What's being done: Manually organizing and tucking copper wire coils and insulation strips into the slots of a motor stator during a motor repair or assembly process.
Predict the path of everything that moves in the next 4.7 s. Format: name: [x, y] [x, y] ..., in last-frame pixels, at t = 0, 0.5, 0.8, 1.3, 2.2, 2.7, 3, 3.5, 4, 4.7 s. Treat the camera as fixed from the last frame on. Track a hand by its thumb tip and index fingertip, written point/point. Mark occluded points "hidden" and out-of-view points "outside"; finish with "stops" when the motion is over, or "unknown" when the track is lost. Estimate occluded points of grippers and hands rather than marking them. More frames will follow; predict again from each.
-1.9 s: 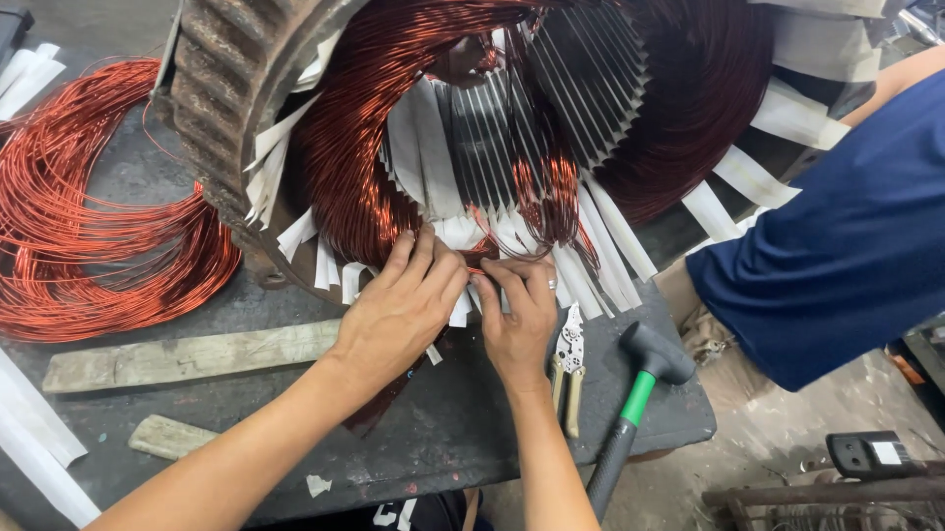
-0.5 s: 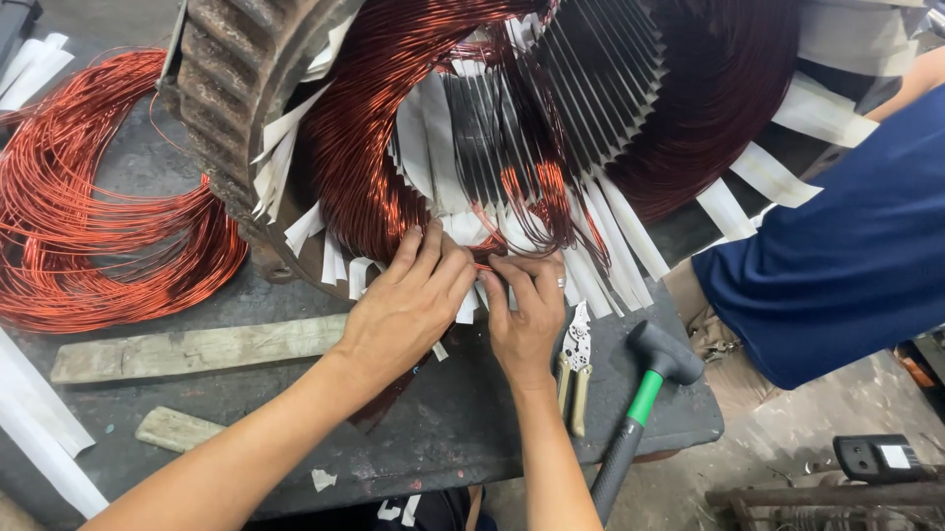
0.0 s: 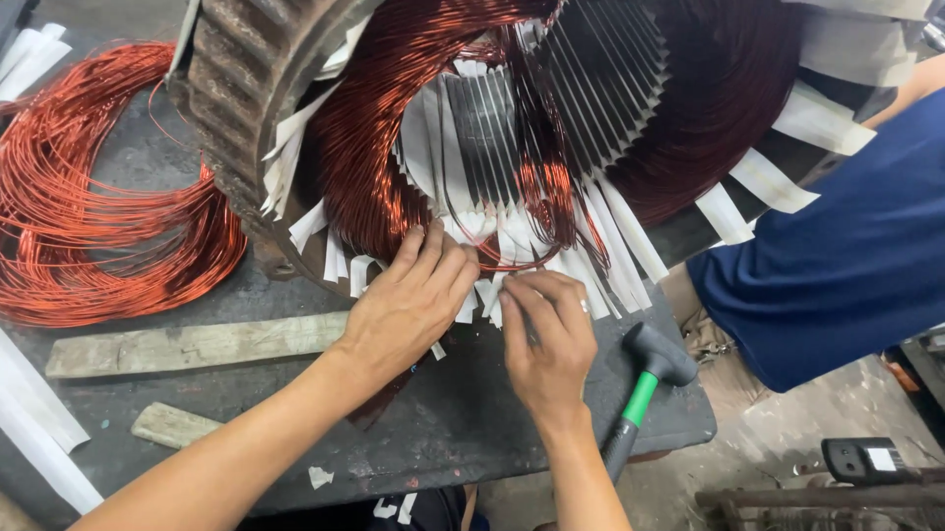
right hand: [503, 291]/[503, 282] [511, 266]/[511, 240] [486, 272]/[477, 242] [476, 272]/[459, 254] [495, 271]/[497, 267] [499, 271]/[497, 256] [504, 276]/[499, 257] [508, 277]/[500, 258] [506, 280]/[497, 260] [502, 286]/[499, 260]

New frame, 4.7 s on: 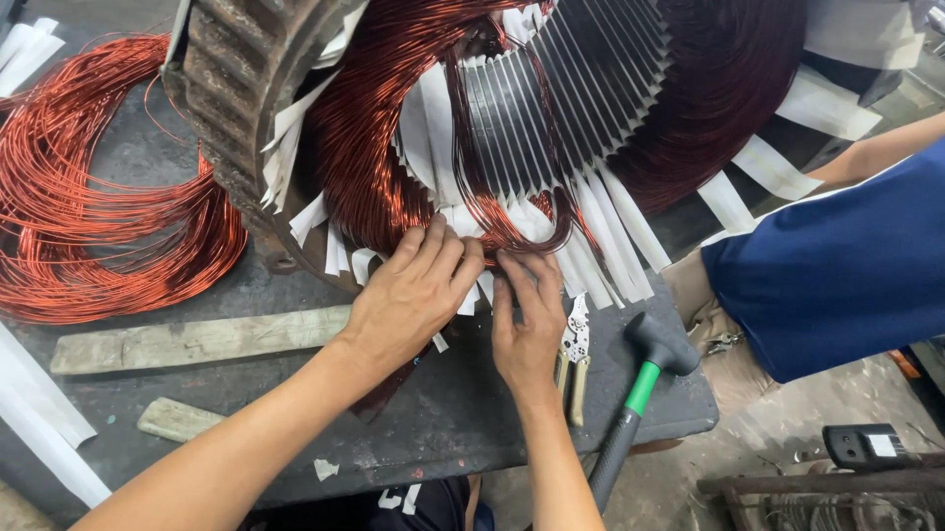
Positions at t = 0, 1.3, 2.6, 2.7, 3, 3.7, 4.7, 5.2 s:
copper wire coil: [512, 240] [511, 242] [508, 240] [508, 235] [515, 234] [528, 227] [516, 234] [517, 237]
left hand: [459, 266]/[466, 245] [455, 266]/[481, 225] [462, 265]/[470, 239] [462, 266]/[469, 241] [462, 273]/[465, 241] [479, 259]/[461, 256] [472, 286]/[463, 246] [462, 264]/[461, 248]
right hand: [502, 278]/[499, 253] [503, 278]/[497, 253] [491, 263]/[477, 248] [492, 263]/[474, 249] [492, 268]/[474, 256] [497, 264]/[494, 256] stops

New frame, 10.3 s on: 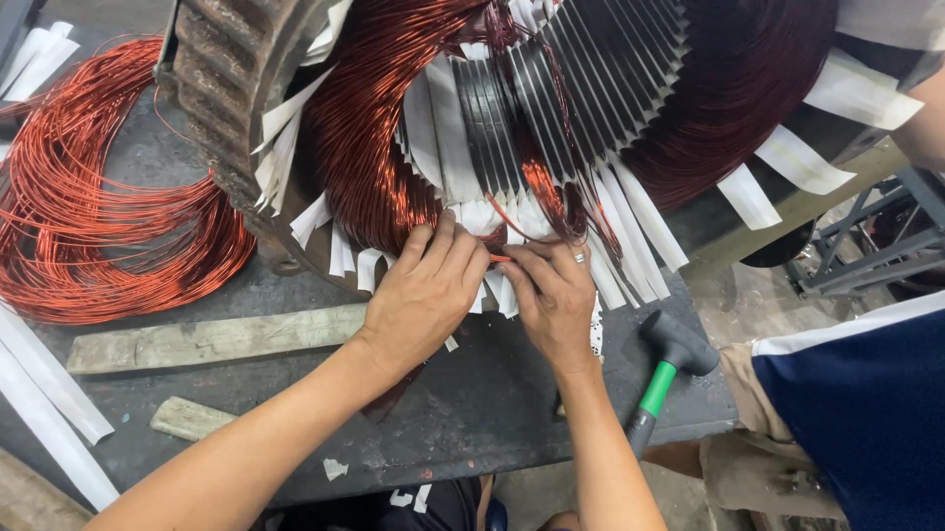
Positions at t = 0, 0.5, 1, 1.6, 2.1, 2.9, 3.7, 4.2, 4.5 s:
left hand: [472, 263]/[470, 250] [473, 264]/[470, 248] [471, 260]/[478, 234] [482, 268]/[479, 237] [476, 256]/[469, 252] [496, 261]/[472, 255] [501, 265]/[477, 255] [484, 269]/[479, 242] [477, 265]/[477, 243]
right hand: [501, 258]/[503, 245] [514, 272]/[514, 258] [522, 271]/[519, 242] [507, 265]/[492, 255] [504, 263]/[501, 255] [532, 265]/[511, 248] [513, 259]/[510, 248] stops

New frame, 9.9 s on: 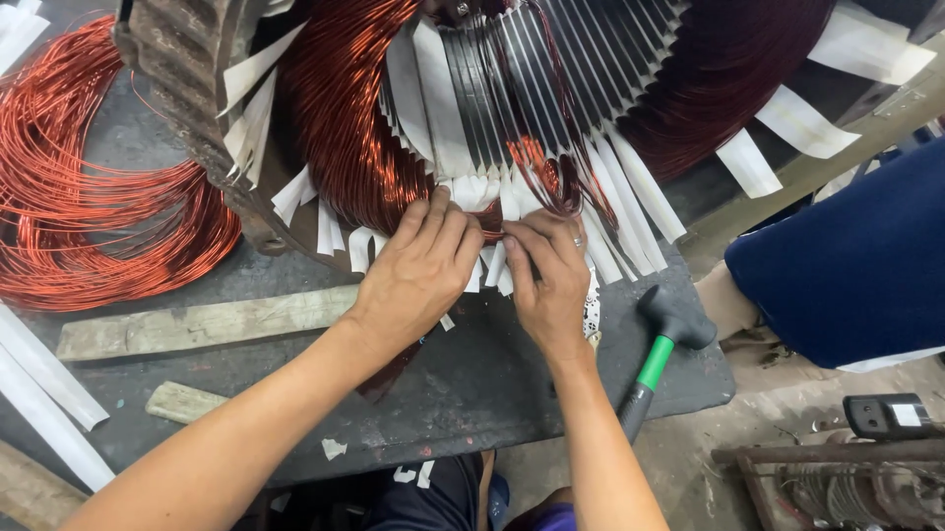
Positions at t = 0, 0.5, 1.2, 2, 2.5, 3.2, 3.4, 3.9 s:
left hand: [470, 240]/[466, 222] [470, 240]/[464, 222] [468, 240]/[466, 222] [462, 243]/[461, 221] [464, 245]/[469, 219] [459, 243]/[467, 212] [457, 241]/[467, 213] [480, 257]/[471, 213]
right hand: [512, 236]/[503, 222] [511, 235]/[502, 221] [537, 251]/[538, 223] [494, 271]/[494, 229] [489, 268]/[510, 221] [472, 241]/[456, 226] [475, 246]/[462, 229] [482, 243]/[470, 229]

